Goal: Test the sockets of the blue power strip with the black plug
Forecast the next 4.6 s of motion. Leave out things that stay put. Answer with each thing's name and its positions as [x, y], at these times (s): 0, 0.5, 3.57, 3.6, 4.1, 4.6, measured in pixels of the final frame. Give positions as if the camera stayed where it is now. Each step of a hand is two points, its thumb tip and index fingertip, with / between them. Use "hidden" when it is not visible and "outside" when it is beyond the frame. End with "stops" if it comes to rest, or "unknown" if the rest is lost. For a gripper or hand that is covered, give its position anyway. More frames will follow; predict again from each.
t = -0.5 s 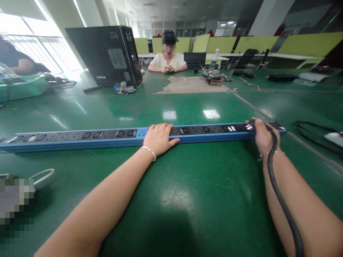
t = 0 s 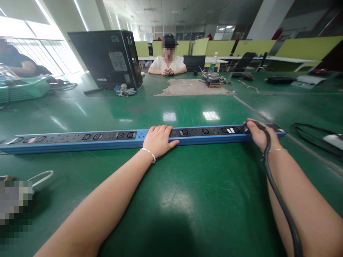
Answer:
black plug with cord: hidden [251, 125] [264, 125] stops

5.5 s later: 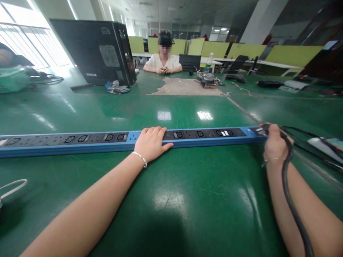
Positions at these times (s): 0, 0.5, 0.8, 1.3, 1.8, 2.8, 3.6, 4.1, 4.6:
black plug with cord: [266, 128] [248, 127] [247, 127] [246, 127] [246, 127] [244, 128] [246, 128] [242, 128] [243, 128]
right hand: [274, 125]/[265, 124] [250, 126]/[245, 126] [248, 126]/[245, 125] [247, 126]/[244, 125] [246, 127]/[244, 124] [243, 127]/[242, 124] [245, 127]/[244, 124] [238, 129]/[238, 124] unknown

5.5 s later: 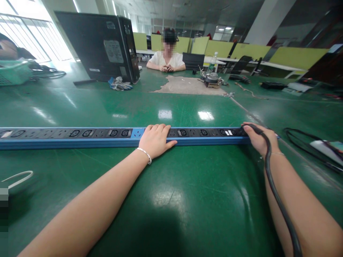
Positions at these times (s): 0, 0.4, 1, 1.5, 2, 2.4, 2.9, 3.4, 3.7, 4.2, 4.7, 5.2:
black plug with cord: [248, 127] [249, 128] [250, 128] [253, 129] [250, 128] [249, 128] [249, 128] [247, 129] [247, 129] [248, 130] [234, 129] [219, 128]
right hand: [245, 127]/[243, 125] [249, 127]/[246, 125] [251, 129]/[247, 125] [256, 127]/[250, 125] [254, 127]/[248, 125] [250, 127]/[246, 125] [248, 128]/[248, 125] [245, 129]/[243, 126] stops

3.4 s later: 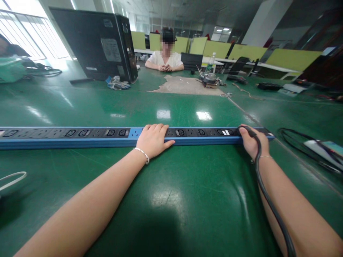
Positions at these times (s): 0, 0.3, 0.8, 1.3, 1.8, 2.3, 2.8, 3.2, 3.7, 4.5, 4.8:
black plug with cord: [244, 129] [245, 130] [245, 130] [231, 129] [216, 128] [217, 128] [217, 132] [216, 132] [214, 132] [218, 134] [216, 127]
left hand: [174, 142]/[169, 127] [175, 141]/[169, 127] [174, 141]/[169, 127] [175, 141]/[169, 127] [175, 141]/[169, 127] [175, 141]/[169, 127] [175, 141]/[169, 127] [175, 141]/[169, 127] [209, 137]/[212, 124] [216, 134]/[220, 128] [217, 130]/[219, 122]

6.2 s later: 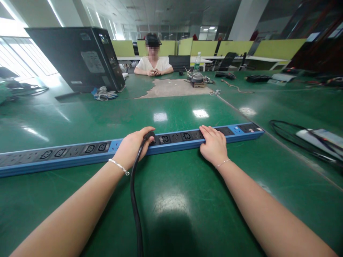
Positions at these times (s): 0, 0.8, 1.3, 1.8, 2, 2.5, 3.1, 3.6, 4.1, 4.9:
black plug with cord: [149, 136] [154, 139] [155, 141] [155, 143] [154, 142] [148, 135] [108, 138] [112, 142] [113, 148] [111, 148]
left hand: [152, 138]/[154, 129] [156, 141]/[158, 134] [157, 143]/[159, 134] [159, 147]/[159, 133] [158, 145]/[159, 133] [150, 136]/[153, 128] [112, 141]/[116, 132] [116, 145]/[119, 135] [118, 150]/[120, 139] [116, 149]/[121, 140]
right hand: [204, 142]/[199, 128] [204, 142]/[198, 128] [204, 142]/[199, 128] [203, 142]/[199, 128] [203, 142]/[199, 128] [197, 145]/[187, 132] [197, 145]/[187, 132] [196, 145]/[187, 132] [196, 145]/[187, 132] [192, 148]/[185, 134]

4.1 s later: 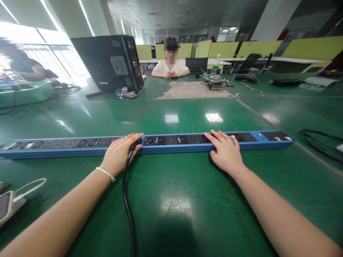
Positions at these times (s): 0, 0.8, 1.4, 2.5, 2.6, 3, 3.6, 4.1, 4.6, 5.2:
black plug with cord: [136, 143] [135, 143] [101, 131] [100, 141] [101, 141] [100, 143] [99, 143] [82, 132] [131, 136] [133, 138]
left hand: [141, 146]/[142, 135] [140, 144]/[143, 136] [108, 133]/[108, 125] [104, 144]/[107, 136] [103, 144]/[107, 136] [106, 145]/[106, 136] [105, 145]/[107, 136] [93, 136]/[91, 128] [135, 139]/[137, 131] [138, 141]/[139, 133]

